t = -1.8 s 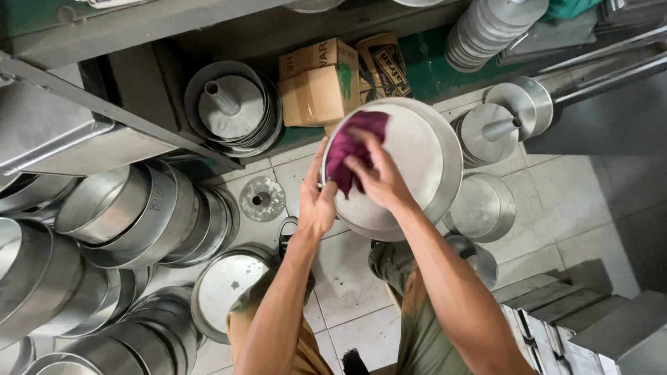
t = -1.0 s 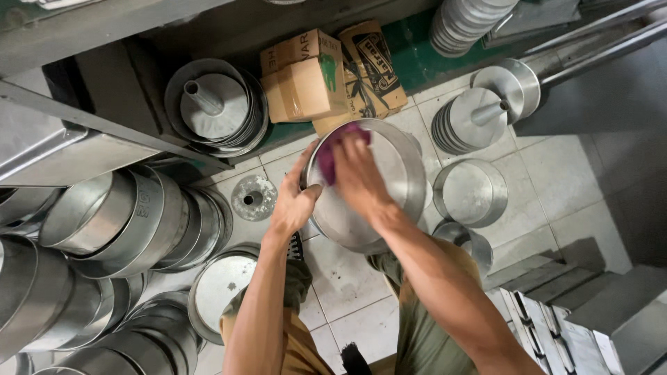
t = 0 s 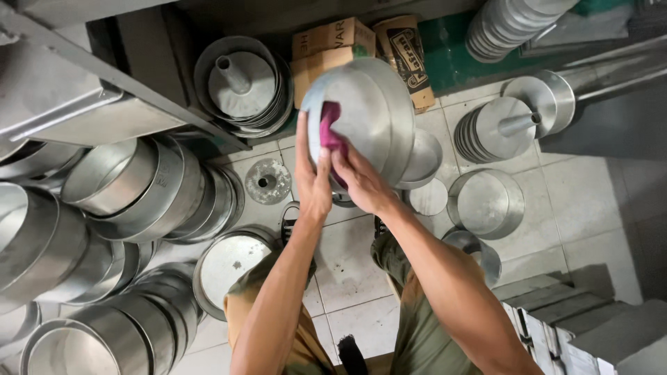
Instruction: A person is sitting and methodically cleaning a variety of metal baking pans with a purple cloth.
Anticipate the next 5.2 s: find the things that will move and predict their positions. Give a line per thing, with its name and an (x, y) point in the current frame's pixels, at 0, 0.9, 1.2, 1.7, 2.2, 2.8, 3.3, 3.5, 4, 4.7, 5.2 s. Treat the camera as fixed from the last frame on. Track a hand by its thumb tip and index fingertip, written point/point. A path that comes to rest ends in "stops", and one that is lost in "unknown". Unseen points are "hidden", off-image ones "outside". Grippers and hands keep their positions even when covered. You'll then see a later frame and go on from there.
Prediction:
purple cloth: (332, 133) (317, 167) (319, 177) (339, 143) (352, 141) (349, 139) (335, 148) (333, 172) (373, 158) (342, 159) (323, 185)
wide shallow round metal pan: (360, 125) (332, 118) (312, 123) (354, 98) (345, 111) (329, 117) (312, 114) (339, 125) (367, 121) (373, 128) (338, 123)
left hand: (328, 150)/(304, 115) (294, 147)/(281, 121) (256, 134)/(224, 119) (337, 146)/(307, 130) (291, 161)/(268, 129) (299, 161)/(266, 136) (276, 154)/(248, 132) (319, 156)/(281, 132) (327, 160)/(314, 116) (327, 153)/(322, 119) (311, 161)/(303, 129)
right hand: (329, 155)/(314, 132) (319, 180)/(310, 187) (327, 208)/(323, 189) (334, 185)/(332, 158) (343, 161)/(357, 157) (352, 170)/(347, 153) (333, 181)/(330, 159) (313, 208)/(308, 187) (372, 130)/(377, 132) (337, 157)/(333, 168) (312, 184)/(303, 174)

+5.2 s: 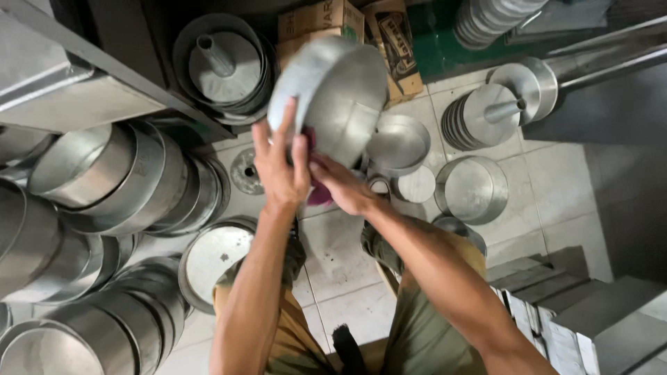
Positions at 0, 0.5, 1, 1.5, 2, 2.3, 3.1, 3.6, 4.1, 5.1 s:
purple cloth: (314, 172) (344, 139) (359, 136) (309, 153) (372, 120) (322, 167) (319, 138) (317, 117) (345, 115) (328, 140)
wide shallow round metal pan: (329, 106) (337, 107) (328, 124) (318, 116) (354, 134) (318, 128) (343, 102) (356, 129) (350, 140) (345, 171)
left hand: (302, 146)/(294, 112) (314, 144)/(308, 110) (294, 134)/(290, 104) (265, 118)/(255, 89) (297, 127)/(296, 104) (257, 119)/(242, 104) (261, 123)/(280, 124) (293, 133)/(322, 154) (295, 142)/(316, 166) (319, 152)/(331, 172)
right hand: (302, 171)/(292, 160) (329, 159)/(328, 161) (363, 165)/(363, 153) (316, 180)/(301, 169) (356, 134)/(371, 113) (313, 196)/(322, 168) (438, 94)/(407, 88) (306, 183)/(299, 154) (328, 152)/(330, 126) (324, 174)/(324, 164)

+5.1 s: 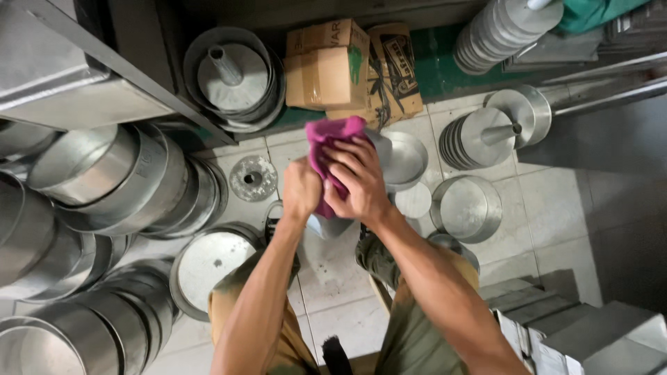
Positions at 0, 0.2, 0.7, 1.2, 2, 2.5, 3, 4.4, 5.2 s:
purple cloth: (329, 151) (354, 129) (335, 131) (407, 137) (377, 133) (373, 136) (356, 147) (384, 154) (425, 145)
wide shallow round metal pan: (344, 182) (337, 179) (332, 180) (350, 142) (336, 154) (324, 157) (328, 160) (336, 147) (350, 141)
left hand: (320, 162)/(330, 183) (302, 151)/(328, 171) (307, 153)/(319, 183) (291, 149)/(285, 181) (310, 139)/(291, 177) (273, 129)/(280, 180) (324, 138)/(313, 168) (297, 134)/(298, 143) (276, 129)/(269, 162)
right hand: (324, 184)/(324, 174) (366, 146)/(360, 155) (331, 163)/(329, 153) (424, 100)/(413, 95) (382, 129)/(372, 113) (372, 123)/(360, 120) (349, 141)/(353, 136) (387, 130)/(382, 129) (435, 127)/(418, 137)

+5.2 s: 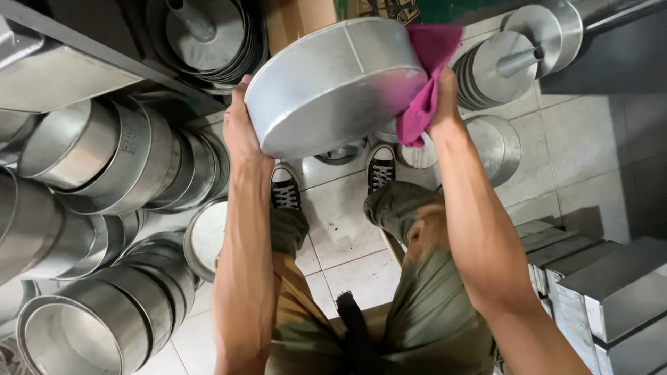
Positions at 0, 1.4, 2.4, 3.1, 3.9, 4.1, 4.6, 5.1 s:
purple cloth: (425, 83) (415, 84) (387, 75) (350, 75) (335, 101) (352, 75) (218, 218) (243, 223)
wide shallow round metal pan: (336, 89) (329, 82) (343, 31) (346, 79) (315, 81) (283, 108) (214, 227) (234, 235)
left hand: (248, 84)/(246, 123) (242, 88)/(254, 98) (247, 78)/(251, 68) (284, 113)/(269, 61) (247, 134)/(215, 93) (223, 181)/(179, 138) (183, 295)/(158, 279) (205, 280)/(196, 286)
right hand: (436, 61)/(417, 75) (432, 64)/(412, 79) (386, 72)/(377, 70) (365, 88)/(367, 55) (360, 102)/(344, 85) (369, 80)/(380, 53) (209, 227)/(207, 195) (243, 225)/(232, 210)

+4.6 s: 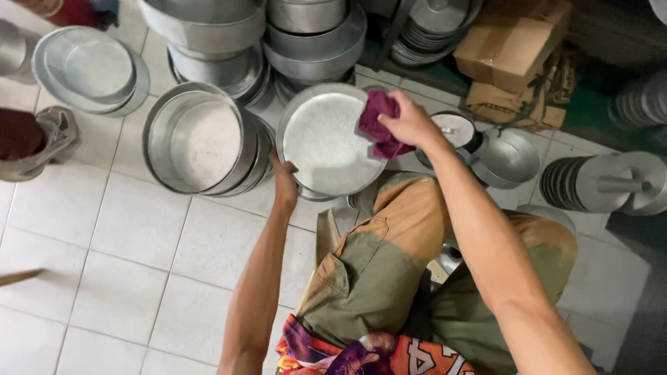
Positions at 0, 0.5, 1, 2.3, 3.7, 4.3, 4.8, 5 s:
purple cloth: (381, 125) (382, 145) (383, 149) (406, 118) (502, 243) (591, 267) (642, 228) (563, 184)
wide shallow round metal pan: (331, 141) (324, 161) stops
smaller deep round metal pan: (547, 217) (547, 217) (547, 217) (547, 217) (552, 238) (597, 235) outside (552, 76)
left hand: (296, 166)/(274, 144) (293, 175)/(277, 175) (287, 188)/(280, 181) (305, 189)/(284, 177) (493, 198)/(491, 189) (503, 186)/(503, 179) (515, 102)/(521, 117) (462, 64)/(475, 69)
right hand: (376, 125)/(384, 104) (384, 146)/(380, 131) (385, 149)/(382, 134) (405, 121)/(413, 99) (507, 239)/(516, 235) (608, 269)/(607, 266) (660, 194)/outside (616, 157)/(593, 160)

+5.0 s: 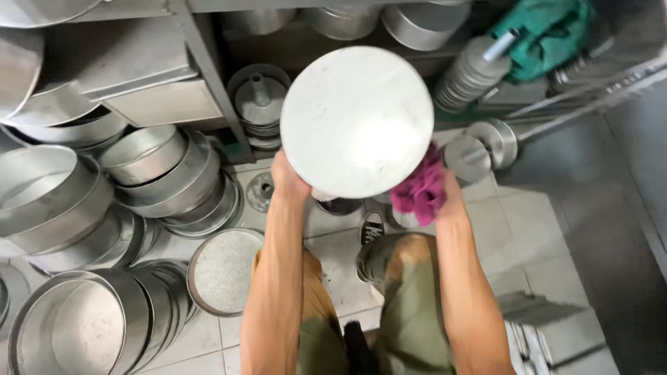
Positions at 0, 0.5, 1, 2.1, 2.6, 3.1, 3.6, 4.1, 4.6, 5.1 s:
purple cloth: (420, 187) (394, 113) (343, 133) (363, 127) (359, 148) (373, 147) (349, 139) (347, 142) (342, 132) (382, 140)
smaller deep round metal pan: (357, 122) (343, 139) (371, 150) (377, 176) (343, 184) (341, 159) (335, 121) (320, 130) (325, 118) (344, 147)
left hand: (282, 148)/(299, 145) (294, 125)/(296, 154) (325, 128)/(326, 151) (335, 153)/(338, 170) (342, 152)/(344, 170) (357, 140)/(358, 161) (318, 109)/(345, 128) (313, 115)/(343, 124) (324, 136)/(343, 147) (366, 158)/(365, 163)
right hand: (436, 152)/(426, 160) (406, 114)/(417, 101) (356, 136)/(349, 116) (358, 131)/(356, 117) (358, 161)/(348, 142) (375, 168)/(371, 155) (347, 167)/(336, 145) (350, 166)/(338, 141) (349, 155)/(337, 132) (388, 138)/(383, 122)

